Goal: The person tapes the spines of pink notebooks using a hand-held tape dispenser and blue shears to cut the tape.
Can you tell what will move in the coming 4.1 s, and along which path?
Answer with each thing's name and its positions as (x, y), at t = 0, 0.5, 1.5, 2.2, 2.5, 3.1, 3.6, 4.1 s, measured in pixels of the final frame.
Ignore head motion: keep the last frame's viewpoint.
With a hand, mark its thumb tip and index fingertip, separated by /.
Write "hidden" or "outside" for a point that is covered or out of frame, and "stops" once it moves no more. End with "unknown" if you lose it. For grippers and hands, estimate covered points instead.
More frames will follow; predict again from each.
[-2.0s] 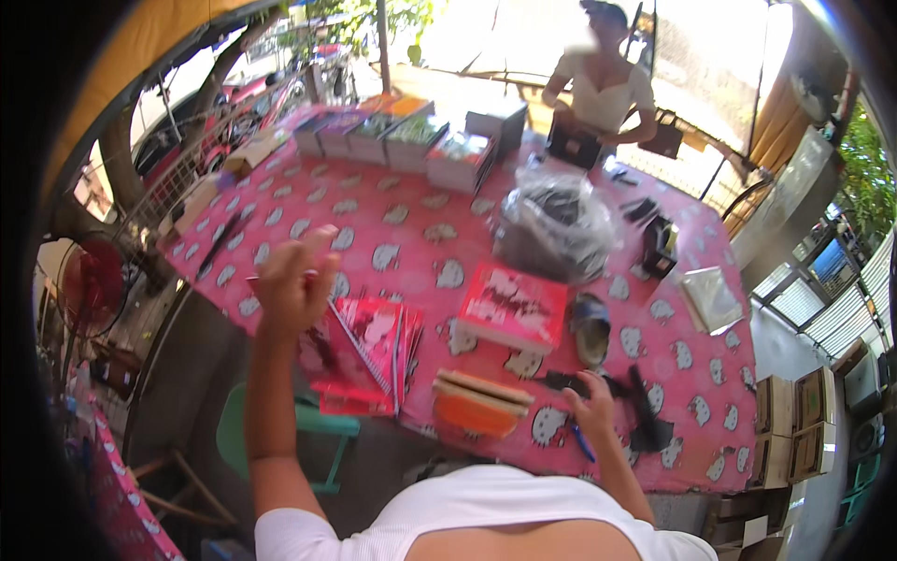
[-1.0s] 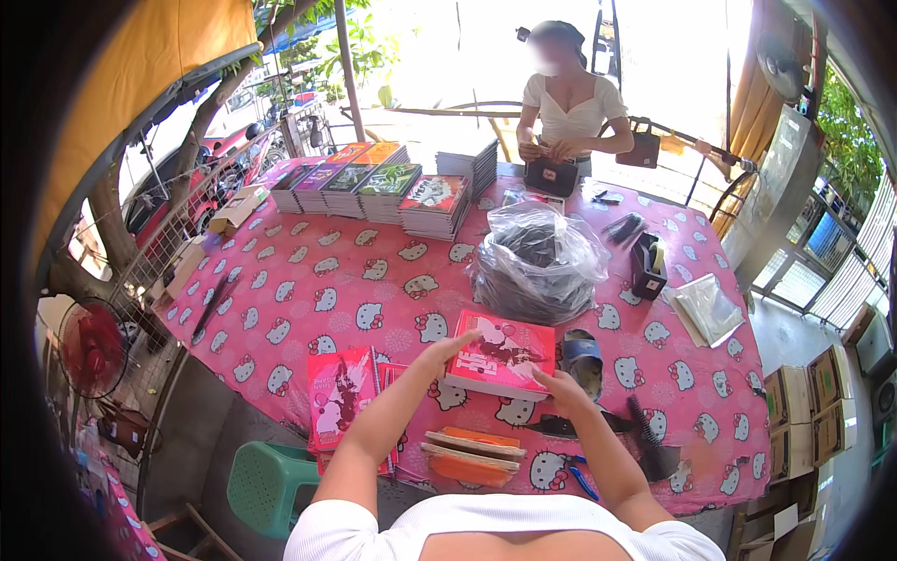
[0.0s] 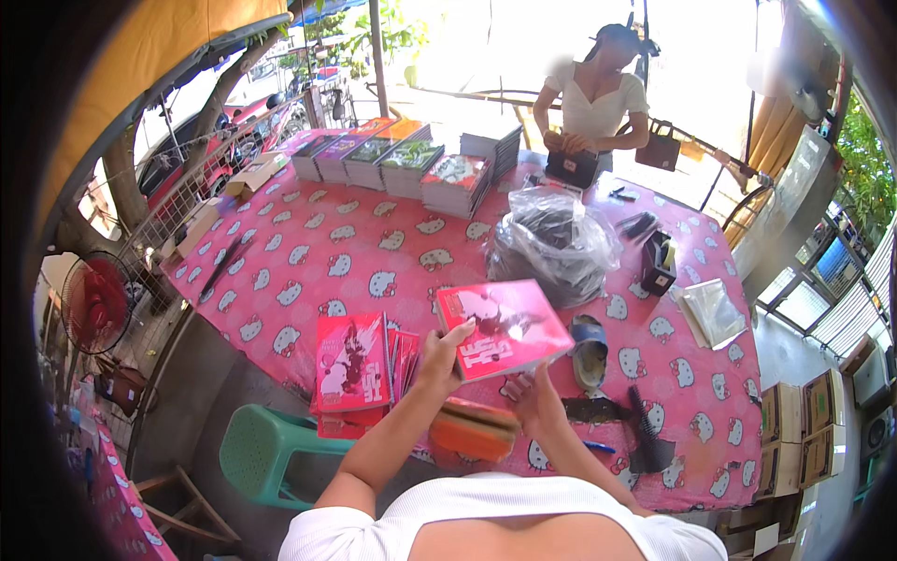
stack of pink notebooks: (503, 328) (488, 290) (519, 343) (516, 342) stops
pink spiral notebook: hidden hidden hidden hidden hidden (522, 333) (543, 336) (488, 402)
orange and wood notebook holder: (472, 429) (470, 420) (456, 420) stops
left hand: (471, 322)/(464, 321) (451, 423)/(438, 392) (403, 560)/outside (400, 552)/(400, 554) (399, 552)/(399, 554) (394, 560)/(394, 560) (409, 402)/(393, 376) (449, 395)/(421, 358)
right hand: (541, 359)/(522, 361) (523, 281)/(516, 272) (520, 324)/(513, 303) (516, 322)/(516, 297) (532, 316)/(542, 284) (553, 346)/(565, 343) (574, 368)/(584, 358) (522, 427)/(535, 402)

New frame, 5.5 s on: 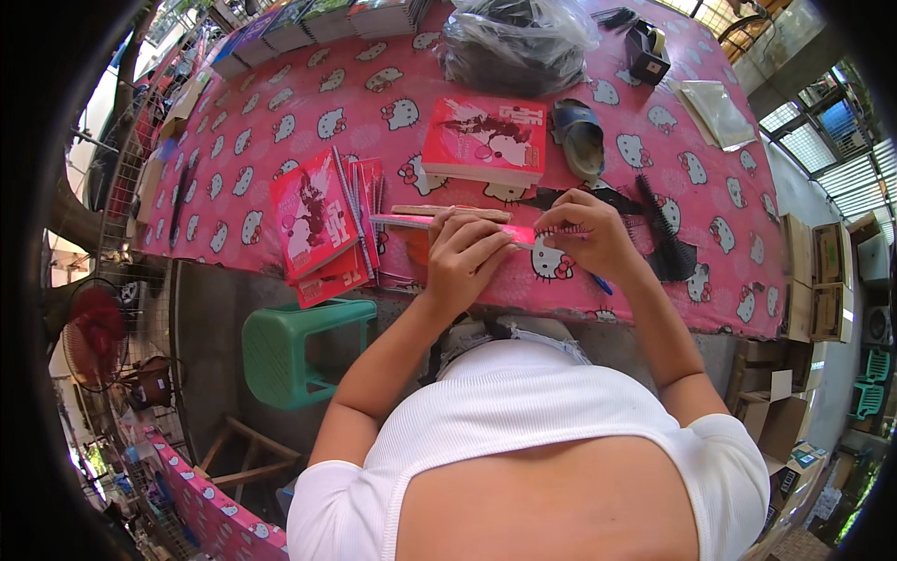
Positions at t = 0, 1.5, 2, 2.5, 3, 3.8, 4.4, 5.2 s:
pink spiral notebook: (455, 227) (466, 187) (453, 208) (450, 212) (460, 217) (456, 210) stops
blue slide sandal: (579, 139) (579, 139) (579, 139) (579, 139) (578, 128) (536, 172) (494, 172) (469, 153)
left hand: (511, 247)/(507, 235) (530, 217)/(530, 210) (503, 218)/(497, 199) (505, 225)/(497, 213) (505, 226)/(493, 210) (493, 218)/(479, 204) (463, 216)/(442, 199) (417, 204)/(389, 185)
right hand: (550, 239)/(544, 222) (544, 202)/(549, 193) (542, 210)/(539, 197) (528, 225)/(534, 211) (575, 154)/(596, 135) (535, 201)/(526, 165) (510, 191)/(490, 162) (473, 185)/(446, 160)

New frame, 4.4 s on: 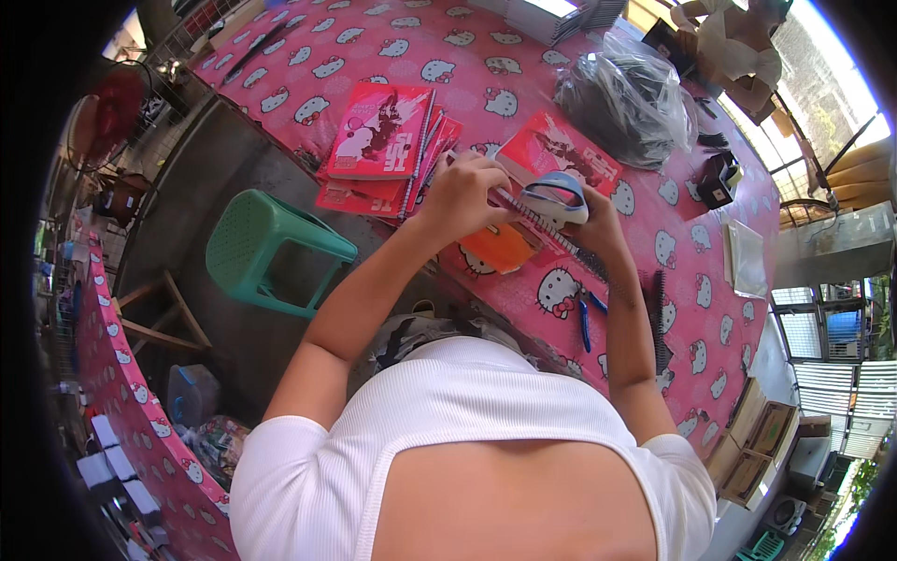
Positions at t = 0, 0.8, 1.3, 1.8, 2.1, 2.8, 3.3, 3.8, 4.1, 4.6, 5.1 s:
pink spiral notebook: (516, 210) (514, 208) (524, 212) (522, 214) (531, 217) (511, 199) (510, 204) (515, 202) (534, 205) (534, 205) (532, 219)
blue slide sandal: (555, 199) (548, 171) (521, 163) (641, 196) (647, 210) stops
left hand: (511, 217)/(503, 193) (480, 184)/(467, 153) (465, 181)/(467, 159) (470, 181)/(471, 161) (471, 181)/(474, 161) (464, 172)/(471, 155) (459, 182)/(467, 167) (463, 181)/(471, 168) (481, 177)/(481, 163) (535, 206)/(548, 176) (528, 217)/(538, 190)
right hand: (557, 222)/(556, 190) (534, 199)/(527, 165) (539, 191)/(534, 156) (633, 193)/(660, 186) (456, 198)/(506, 141) (468, 191)/(484, 170) (475, 181)/(491, 171) (467, 189)/(486, 154) (590, 291)/(606, 276) (559, 214)/(564, 191) (544, 228)/(556, 211)

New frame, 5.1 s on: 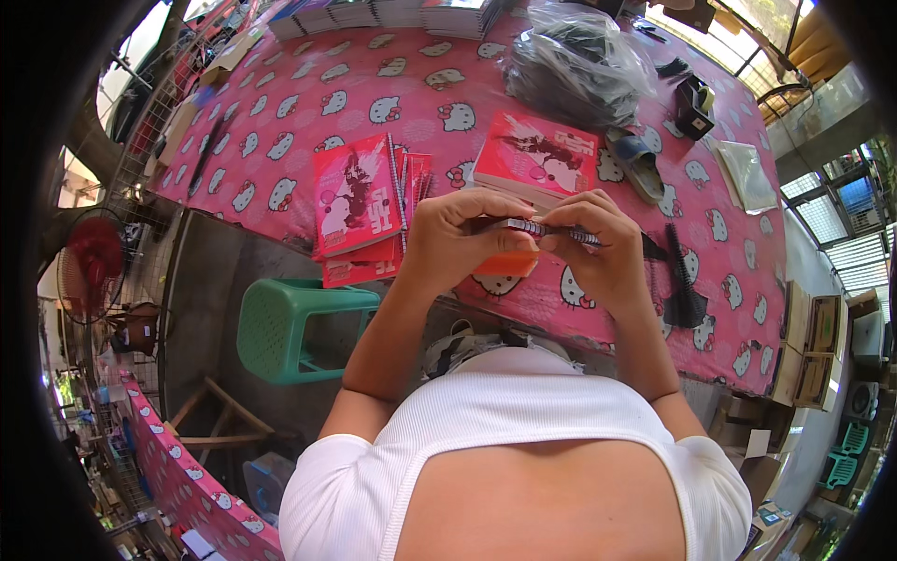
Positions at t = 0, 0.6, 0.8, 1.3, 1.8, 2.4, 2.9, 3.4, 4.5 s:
pink spiral notebook: (530, 229) (507, 193) (469, 230) (477, 224) (404, 175) (348, 201) stops
pink spiral notebook: hidden hidden hidden hidden hidden (573, 165) (551, 173) (503, 221) (503, 236)
blue-handled shears: hidden (613, 292) (613, 288) (556, 291) (592, 272) (598, 288) stops
left hand: (524, 238)/(524, 207) (490, 253)/(469, 247) (511, 272)/(510, 261) (513, 271)/(515, 253) (331, 210)/(319, 224) (374, 186)/(347, 179) (478, 177)/(455, 150) (480, 248)/(433, 205) (548, 277)/(557, 269)
right hand: (543, 241)/(548, 221) (612, 293)/(632, 266) (597, 302)/(609, 276) (554, 307)/(563, 272) (582, 285)/(594, 267) (609, 179)/(622, 175) (600, 195)/(608, 183) (532, 264)/(554, 221) (586, 280)/(576, 264)

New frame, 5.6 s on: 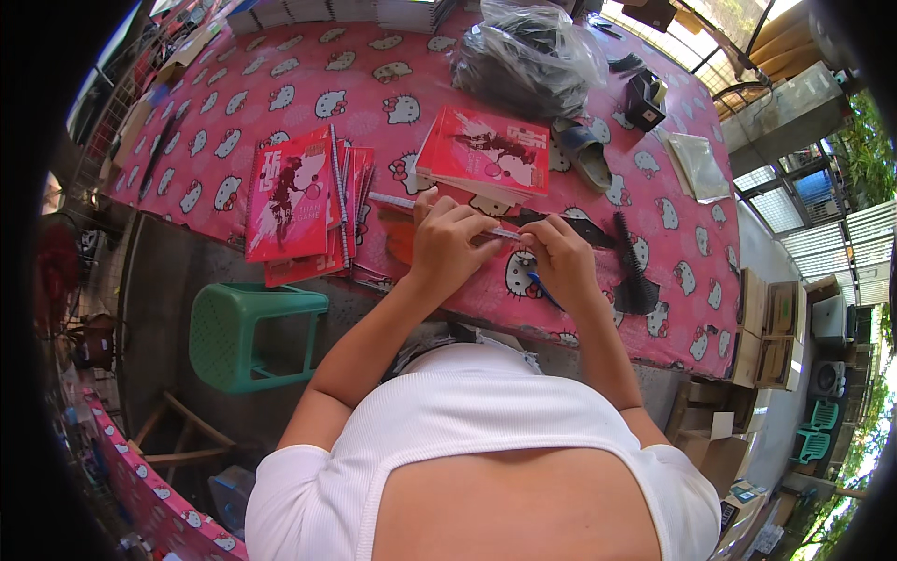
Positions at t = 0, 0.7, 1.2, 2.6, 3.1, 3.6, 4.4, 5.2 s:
pink spiral notebook: (446, 217) (437, 226) (443, 217) (437, 219) (440, 220) (394, 148) (411, 222) (274, 208)
blue slide sandal: (582, 153) (606, 144) (579, 200) (424, 181) (487, 120) (584, 170) stops
blue-handled shears: (541, 285) (541, 285) (541, 285) (541, 285) (541, 285) (539, 277) (491, 306) (550, 281)
left hand: (495, 240)/(493, 224) (489, 243)/(482, 227) (493, 238)/(486, 221) (404, 204)/(383, 177) (384, 204)/(379, 186) (392, 208)/(378, 205) (448, 262)/(453, 249) (328, 169)/(307, 137)
right hand: (521, 239)/(530, 233) (586, 163)/(594, 152) (539, 209)/(542, 182) (459, 198)/(446, 164) (502, 151)/(510, 122) (534, 284)/(553, 251) (502, 289)/(484, 284) (547, 169)/(563, 166)

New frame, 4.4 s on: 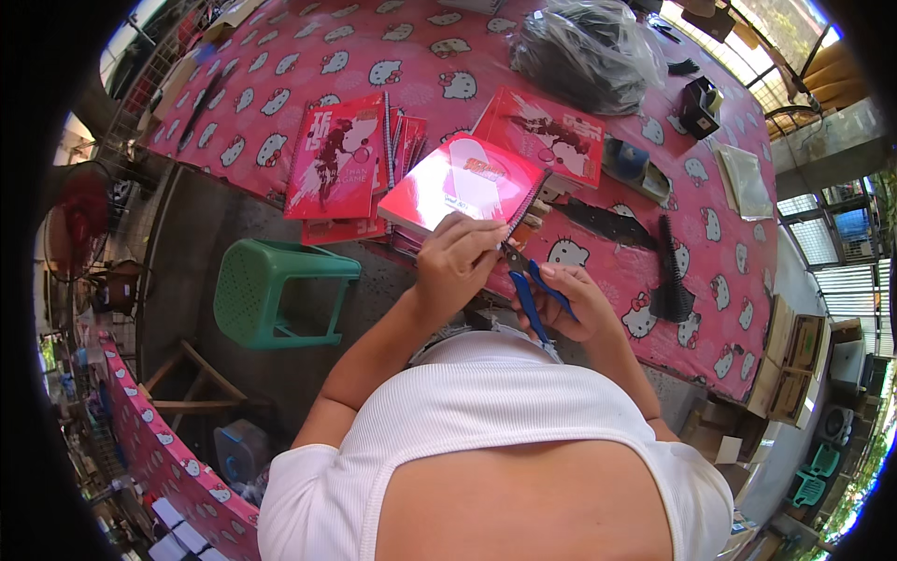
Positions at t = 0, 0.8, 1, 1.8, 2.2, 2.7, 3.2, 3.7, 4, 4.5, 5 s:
pink spiral notebook: (464, 192) (320, 166) (331, 165) stops
pink spiral notebook: hidden (567, 146) (579, 151) (492, 195) (498, 187) (489, 206) (493, 196) (495, 192) (491, 203) (497, 194) (502, 191)
blue slide sandal: (636, 171) (636, 171) (636, 171) (636, 171) (636, 171) (636, 171) (636, 171) (636, 171) (636, 171) (578, 198) (584, 179)
blue-handled shears: (534, 289) (595, 272) stops
left hand: (495, 239)/(502, 226) (379, 135)/(360, 102) (445, 138)/(417, 101) (460, 198)/(403, 148) (551, 228)/(563, 185) (536, 250)/(540, 239) (553, 228)/(549, 211) (543, 220)/(540, 207) (540, 231)/(540, 214) (545, 225)/(534, 208) (530, 211)/(516, 184)
right hand: (545, 274)/(527, 267) (599, 162)/(615, 161) (604, 191)/(620, 178) (601, 242)/(617, 219) (617, 235)/(619, 215) (576, 253)/(570, 234) (581, 245)/(575, 228) (566, 217)/(574, 211) (609, 195)/(620, 169) (593, 210)/(591, 177) (575, 209)/(573, 168)

